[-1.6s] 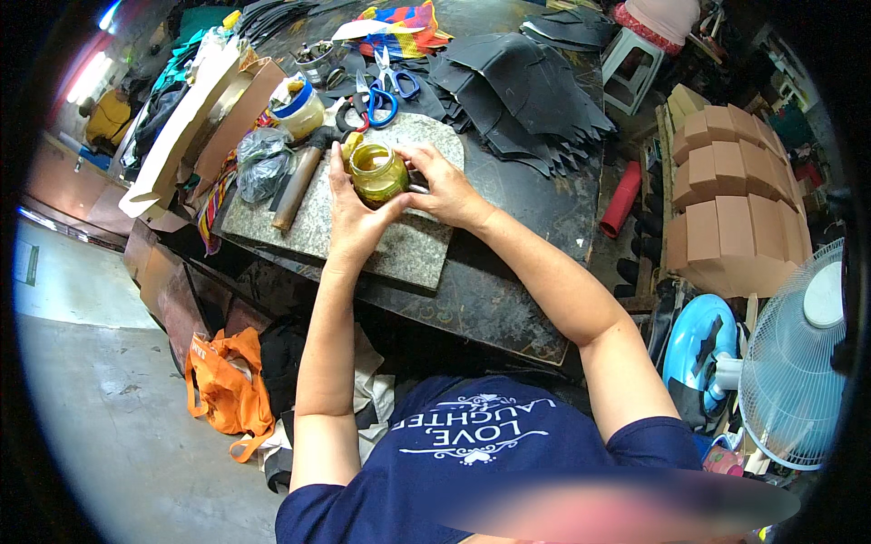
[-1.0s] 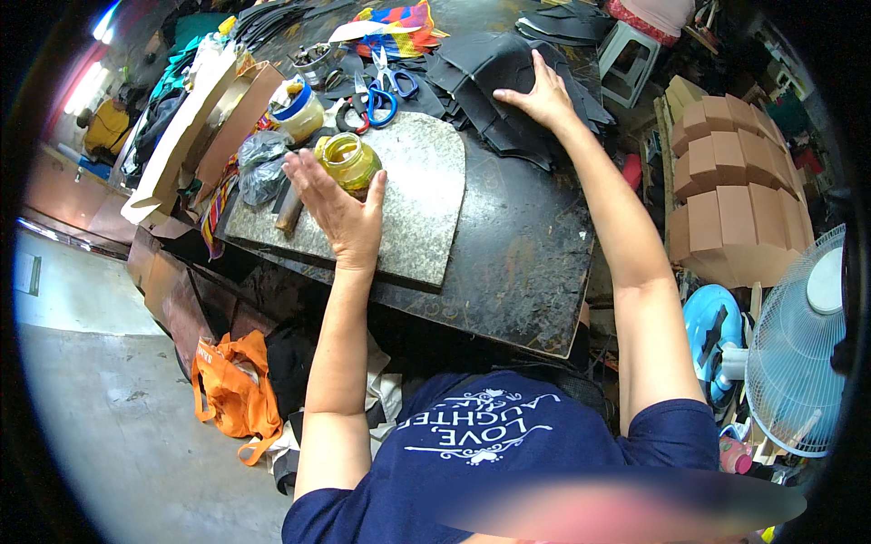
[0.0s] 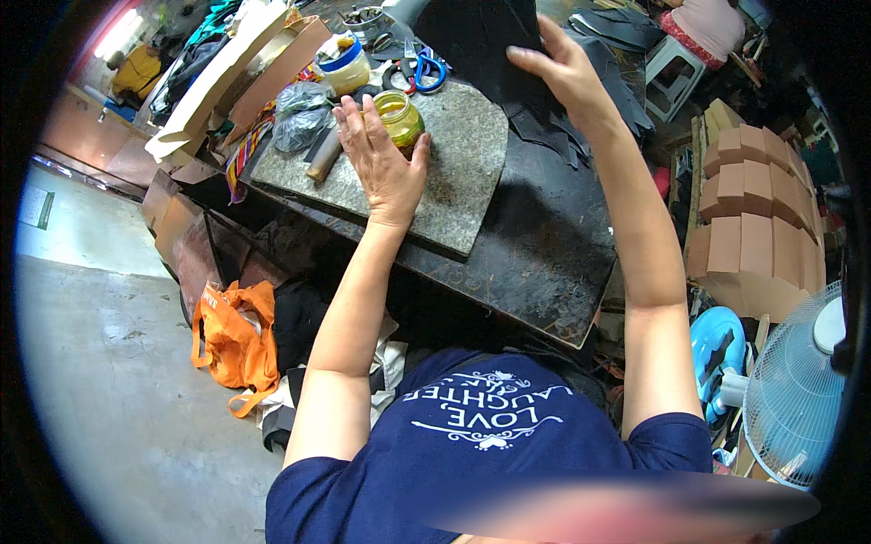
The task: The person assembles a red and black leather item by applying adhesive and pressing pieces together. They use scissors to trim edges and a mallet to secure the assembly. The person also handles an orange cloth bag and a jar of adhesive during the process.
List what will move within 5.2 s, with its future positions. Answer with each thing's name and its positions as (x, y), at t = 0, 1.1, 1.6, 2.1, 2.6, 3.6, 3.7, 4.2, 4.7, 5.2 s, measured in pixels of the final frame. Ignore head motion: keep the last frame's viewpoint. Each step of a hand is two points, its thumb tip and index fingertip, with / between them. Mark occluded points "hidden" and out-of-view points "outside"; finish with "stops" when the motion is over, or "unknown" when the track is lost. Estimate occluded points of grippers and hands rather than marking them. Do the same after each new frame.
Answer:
stack of black leather pieces: (483, 48) (435, 78) (435, 78) (435, 78) (435, 78) (435, 78) (435, 78) (435, 78) (435, 78) hidden
stack of black leather pieces: hidden (591, 79) (578, 74) (603, 45) hidden hidden hidden hidden hidden hidden
stack of black and red leather pieces: hidden (542, 75) (542, 75) (542, 75) (542, 75) (487, 83) (488, 78) (454, 40) (507, 12) (433, 68)
right hand: (506, 55)/(505, 20) (588, 76)/(618, 80) (566, 70)/(577, 66) (617, 34)/(614, 20) (471, 86)/(483, 52) (497, 124)/(518, 62) (506, 109)/(518, 60) (465, 32)/outside outside (438, 73)/(456, 40)

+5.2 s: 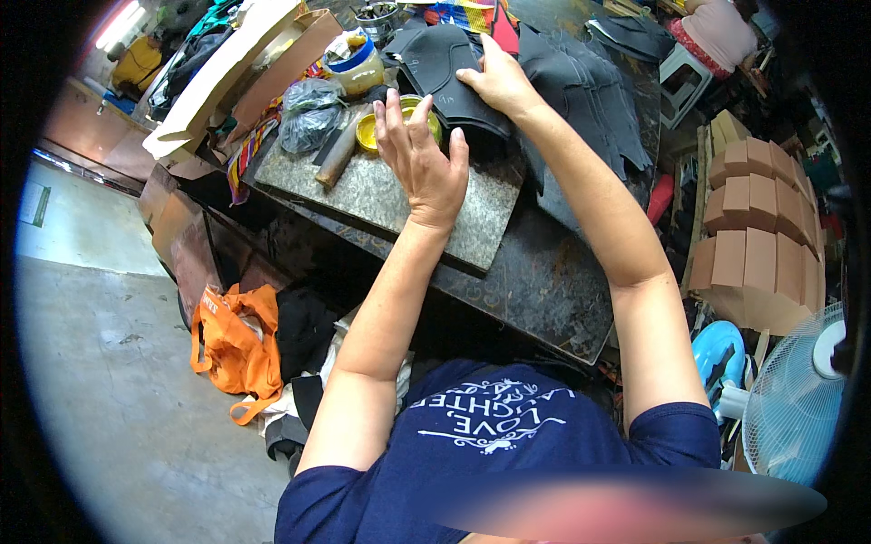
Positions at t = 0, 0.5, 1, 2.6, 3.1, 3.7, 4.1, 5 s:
stack of black leather pieces: (565, 95) (563, 98) (539, 13) (443, 56) (456, 59) (456, 59) (456, 59) hidden
stack of black leather pieces: hidden hidden (580, 100) (580, 100) (581, 91) (580, 73) (489, 3) (429, 52)
left hand: (456, 134)/(426, 98) (508, 162)/(514, 125) (512, 161)/(498, 124) (485, 146)/(480, 112) (495, 151)/(490, 116) (496, 154)/(491, 120) (495, 154)/(490, 123) (482, 149)/(478, 112)
right hand: (456, 76)/(475, 42) (509, 155)/(499, 90) outside (433, 41)/(461, 12) (564, 104)/(609, 73) (562, 62)/(582, 18) outside (552, 111)/(593, 69)

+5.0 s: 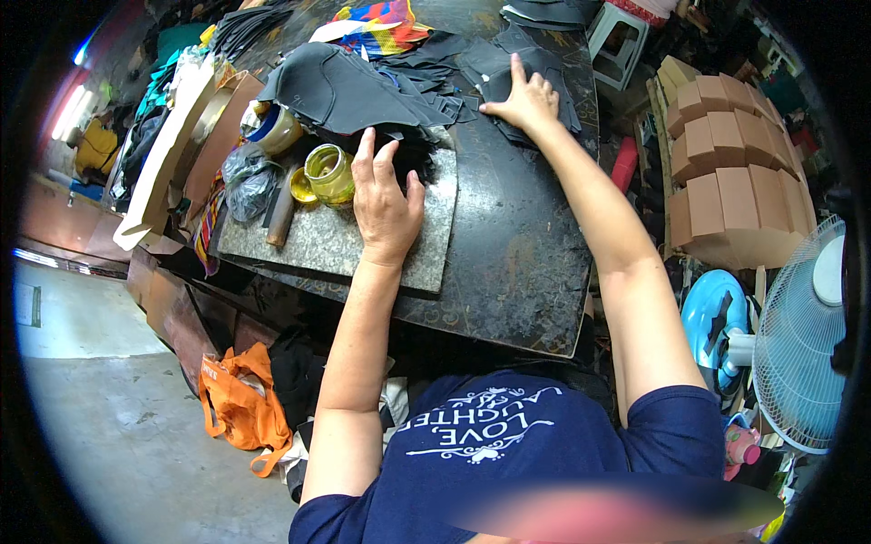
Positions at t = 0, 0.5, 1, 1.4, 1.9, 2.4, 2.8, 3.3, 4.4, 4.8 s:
glass jar of yellow adhesive: (331, 175) (331, 175) (331, 175) (331, 175) (331, 175) (331, 175) (331, 175) (337, 182) (389, 201) (360, 194)
stack of black leather pieces: (514, 79) (537, 63) (534, 75) (527, 84) (440, 23) (340, 81) (277, 124) stops
left hand: (410, 172)/(394, 139) (407, 174)/(392, 140) (407, 174)/(394, 146) (410, 174)/(400, 154) (415, 176)/(406, 157) (294, 74)/(259, 53) (289, 66)/(283, 44) (326, 201)/(286, 158) (411, 220)/(360, 178) (401, 210)/(314, 183)
right hand: (482, 109)/(514, 56) (516, 31)/outside (516, 66)/(563, 45) (517, 78)/(559, 45) outside (312, 48)/(315, 17) (335, 159)/(314, 134) (360, 190)/(305, 159) (416, 221)/(389, 178) (366, 133)/(380, 96)

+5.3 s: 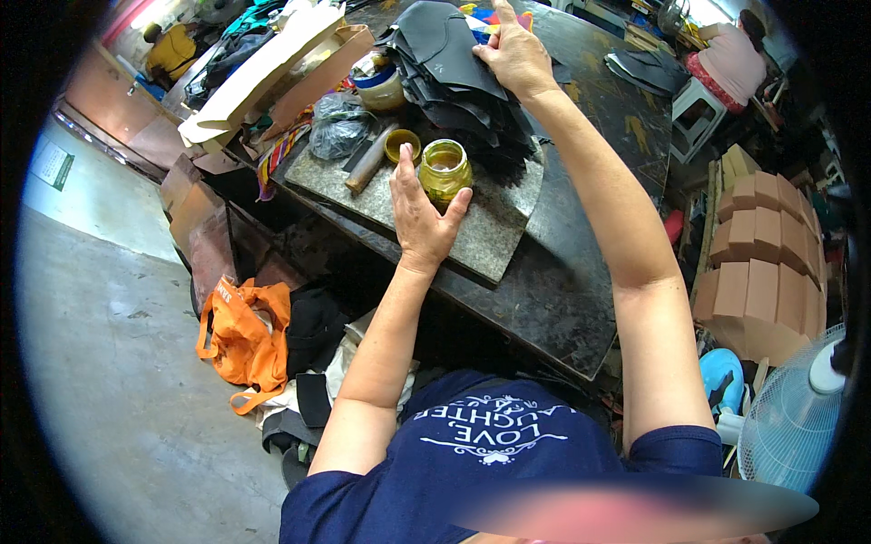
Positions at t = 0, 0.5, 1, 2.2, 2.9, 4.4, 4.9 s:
red and black leather piece: hidden hidden (595, 95) (606, 291) (530, 291) (528, 318) (531, 324)
stack of black leather pieces: (446, 52) (438, 46) (475, 84) (507, 155) stops
left hand: (472, 192)/(401, 146) (467, 192)/(409, 148) (430, 171)/(375, 133) (566, 302)/(630, 280) (527, 269)/(530, 232) (540, 259)/(543, 236) (545, 271)/(551, 235)
right hand: (473, 52)/outside (434, 52)/outside (612, 85)/(625, 52) (629, 282)/(658, 230) (628, 225)/(644, 180) (641, 224)/(616, 196) (633, 252)/(588, 216)

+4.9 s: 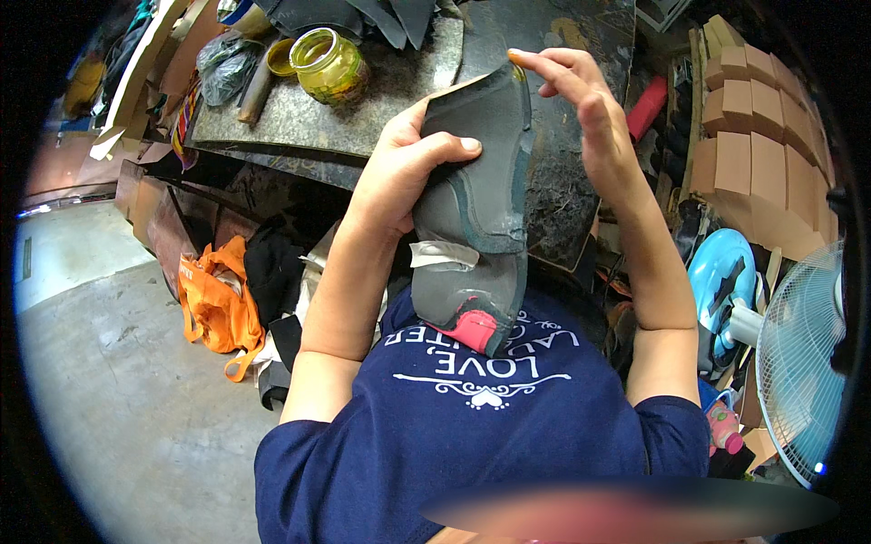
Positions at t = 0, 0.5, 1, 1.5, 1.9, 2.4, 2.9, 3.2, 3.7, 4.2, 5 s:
red and black leather piece: (472, 215) (470, 211) (495, 182) (545, 86) (528, 76) (524, 78) (526, 79) (525, 79) (516, 73) (518, 69) (539, 13)
left hand: (472, 144)/(479, 98) (468, 143)/(480, 107) (472, 101)/(474, 66) (536, 135)/(514, 95) (516, 108)/(480, 66) (506, 99)/(480, 73) (501, 95)/(477, 74) (500, 96)/(477, 74) (497, 81)/(487, 65) (486, 77)/(471, 50) (519, 16)/outside
right hand: (590, 99)/(522, 64) (647, 122)/(522, 105) (519, 202)/(535, 97) (596, 81)/(660, 43) (566, 145)/(533, 124) (492, 227)/(498, 169) (497, 201)/(525, 145) (501, 192)/(529, 148) (495, 206)/(506, 132) (508, 168)/(523, 118) (577, 160)/(572, 144)

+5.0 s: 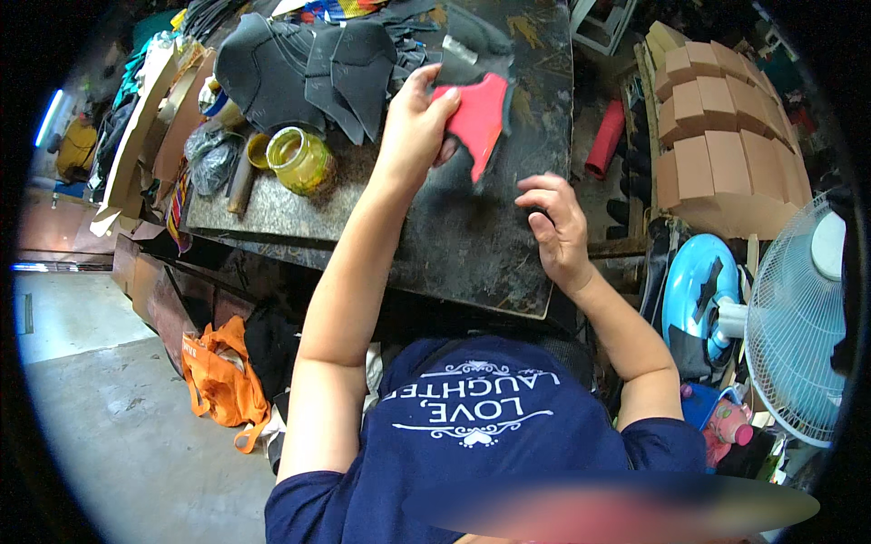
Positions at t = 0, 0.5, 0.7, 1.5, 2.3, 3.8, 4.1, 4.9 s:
glass jar of yellow adhesive: (301, 160) (301, 160) (301, 160) (306, 157) (284, 165) stops
red and black leather piece: (476, 82) (523, 21) (500, 15) (500, 15) (500, 15) (500, 15) (495, 11) hidden
black leather piece with white tag: hidden hidden hidden hidden (357, 71) (455, 202) (458, 205) (447, 256)
left hand: (459, 90)/(450, 70) (535, 64)/(500, 37) (463, 125)/(463, 90) (351, 168)/(259, 160) (315, 176)/(247, 174) (445, 154)/(443, 138) (432, 154)/(427, 129) (458, 187)/(460, 132)
right hand: (527, 217)/(523, 201) (516, 201)/(522, 169) (501, 205)/(498, 161) (300, 182)/(290, 141) (346, 118)/(370, 28) (543, 12)/outside (501, 22)/outside (520, 125)/(538, 66)

